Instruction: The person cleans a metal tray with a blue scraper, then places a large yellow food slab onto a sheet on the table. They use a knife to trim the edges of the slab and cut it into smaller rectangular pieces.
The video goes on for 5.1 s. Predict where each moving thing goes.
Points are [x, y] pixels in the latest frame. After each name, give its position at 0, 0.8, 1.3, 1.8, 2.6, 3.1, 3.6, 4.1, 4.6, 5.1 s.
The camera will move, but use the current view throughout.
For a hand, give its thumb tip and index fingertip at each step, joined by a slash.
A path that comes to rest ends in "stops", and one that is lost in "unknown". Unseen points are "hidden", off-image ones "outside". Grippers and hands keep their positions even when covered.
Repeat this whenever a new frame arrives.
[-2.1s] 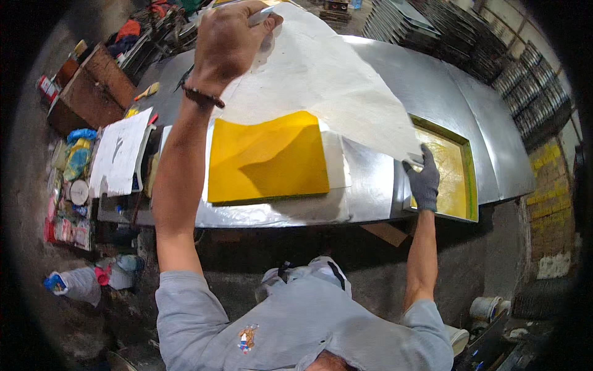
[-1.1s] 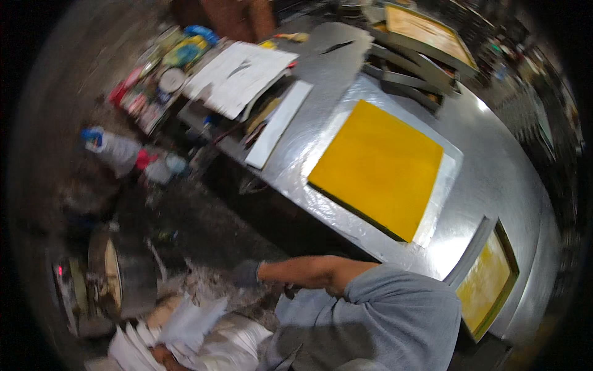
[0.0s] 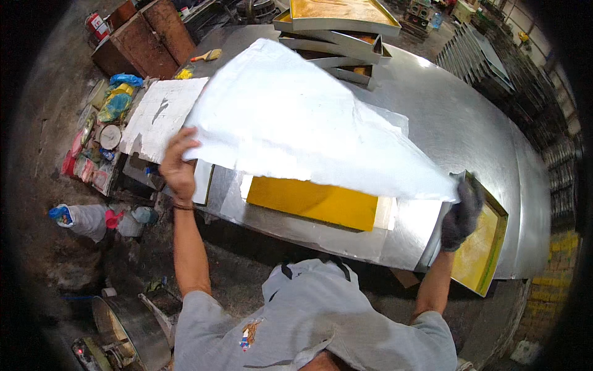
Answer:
white plastic sheet: [296, 130] [315, 159] [319, 151] stops
blue scraper: [149, 172] [149, 172] [149, 172] [149, 172] [149, 172] [145, 173] [134, 172] [133, 173] [124, 177] [105, 185]
left hand: [194, 151]/[197, 142] [233, 188]/[239, 180] [221, 247]/[219, 247] [198, 302]/[193, 301] [160, 265]/[159, 262] [134, 244]/[133, 240] [132, 242]/[132, 238] [140, 250]/[140, 247] [144, 254]/[145, 250] [138, 240]/[139, 235]
right hand: [461, 195]/[464, 182] [389, 224]/[381, 212] [312, 234]/[309, 223] [168, 214]/[169, 209] [160, 172]/[171, 175] [158, 174]/[165, 168] [145, 178]/[154, 173] [146, 185]/[150, 184] [138, 183]/[139, 184] [117, 197]/[120, 196]

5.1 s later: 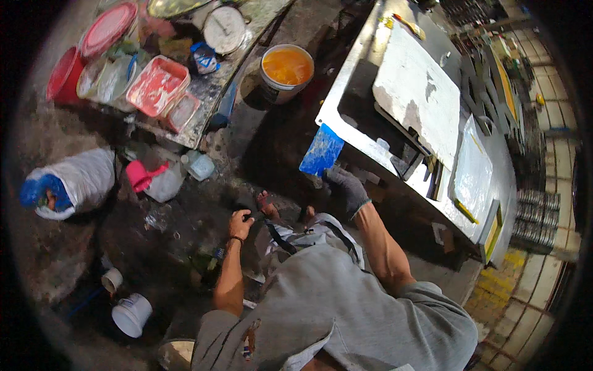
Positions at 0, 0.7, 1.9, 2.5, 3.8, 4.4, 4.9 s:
blue scraper: [322, 151] [404, 246] [415, 318] [455, 318] [484, 305] [477, 301] [485, 295]
left hand: [253, 220]/[249, 212] [266, 223]/[259, 220] [422, 203]/[414, 207] [453, 253]/[448, 253] [471, 267]/[469, 267] [481, 264]/[479, 264] [484, 267]/[483, 265]
right hand: [328, 174]/[323, 171] [392, 252]/[389, 252] [405, 316]/[404, 316] [447, 316]/[446, 316] [478, 306]/[477, 306] [474, 303]/[474, 303] [483, 298]/[482, 297]

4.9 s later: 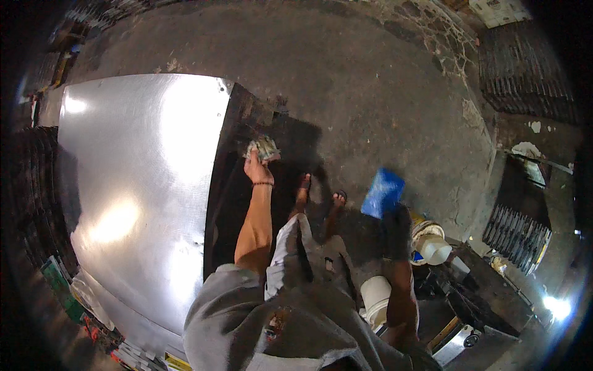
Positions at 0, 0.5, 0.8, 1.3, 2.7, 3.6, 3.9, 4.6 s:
blue scraper: [383, 194] [330, 147] [369, 175] [423, 190] [381, 228] [411, 177] [392, 190] [399, 178]
dirty checked rag: [263, 149] [317, 159] [338, 164] [346, 163] [314, 163] [332, 187] [363, 157] [330, 155]
left hand: [256, 149]/[254, 145] [329, 191]/[325, 167] [341, 188]/[344, 162] [334, 187]/[350, 161] [289, 183]/[314, 156] [322, 197]/[325, 169] [357, 207]/[357, 188] [334, 188]/[334, 158]
right hand: [386, 219]/[386, 212] [351, 182]/[357, 168] [370, 214]/[376, 199] [430, 220]/[419, 219] [395, 257]/[404, 250] [423, 201]/[416, 195] [401, 214]/[396, 206] [413, 195]/[412, 191]

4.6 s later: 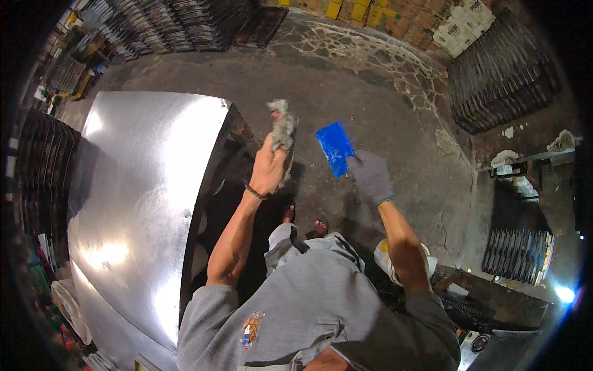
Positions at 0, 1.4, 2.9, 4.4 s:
blue scraper: [335, 148] [334, 131] [355, 212] outside
dirty checked rag: [283, 133] [293, 123] [242, 157] hidden
left hand: [283, 149]/[283, 131] [291, 150]/[295, 133] [237, 170]/[238, 169] [346, 270]/[348, 266]
right hand: [349, 159]/[352, 161] [345, 145]/[340, 155] [363, 222]/[362, 229] outside

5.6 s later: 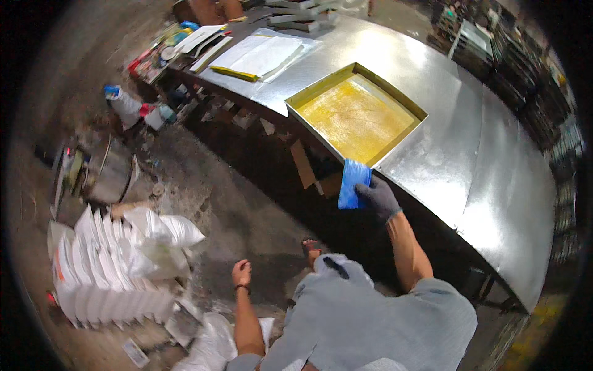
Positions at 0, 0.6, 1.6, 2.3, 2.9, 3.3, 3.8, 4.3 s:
blue scraper: [355, 184] [394, 143] [424, 122] [373, 104] [376, 109] [419, 140] [389, 128] [339, 94]
square metal tray with yellow residue: [357, 116] [357, 116] [349, 108] [350, 116] [353, 108] stops
left hand: [247, 264]/[245, 261] [297, 96]/[297, 93] [311, 106]/[317, 95] [313, 110]/[320, 100] [317, 103]/[322, 93] [314, 99]/[320, 90] [317, 100]/[322, 92] [322, 97]/[326, 90]
right hand: [356, 187]/[352, 181] [393, 144]/[399, 148] [421, 121]/[423, 128] [371, 96]/[378, 106] [378, 105]/[380, 113] [415, 139]/[419, 146] [387, 118]/[395, 132] [340, 94]/[343, 101]

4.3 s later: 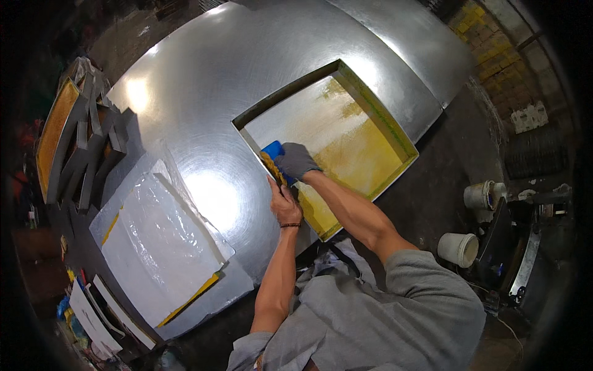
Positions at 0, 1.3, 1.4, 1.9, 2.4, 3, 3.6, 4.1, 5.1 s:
blue scraper: [274, 156] [310, 161] [290, 179] [379, 150] [392, 140] [309, 204] [361, 172] [390, 155] [363, 129]
right hand: [278, 155]/[286, 155] [306, 162]/[321, 162] [292, 180]/[304, 178] [378, 146]/[379, 145] [392, 140]/[398, 139] [315, 203]/[319, 197] [360, 173]/[362, 172] [389, 152]/[396, 150] [368, 122]/[371, 123]

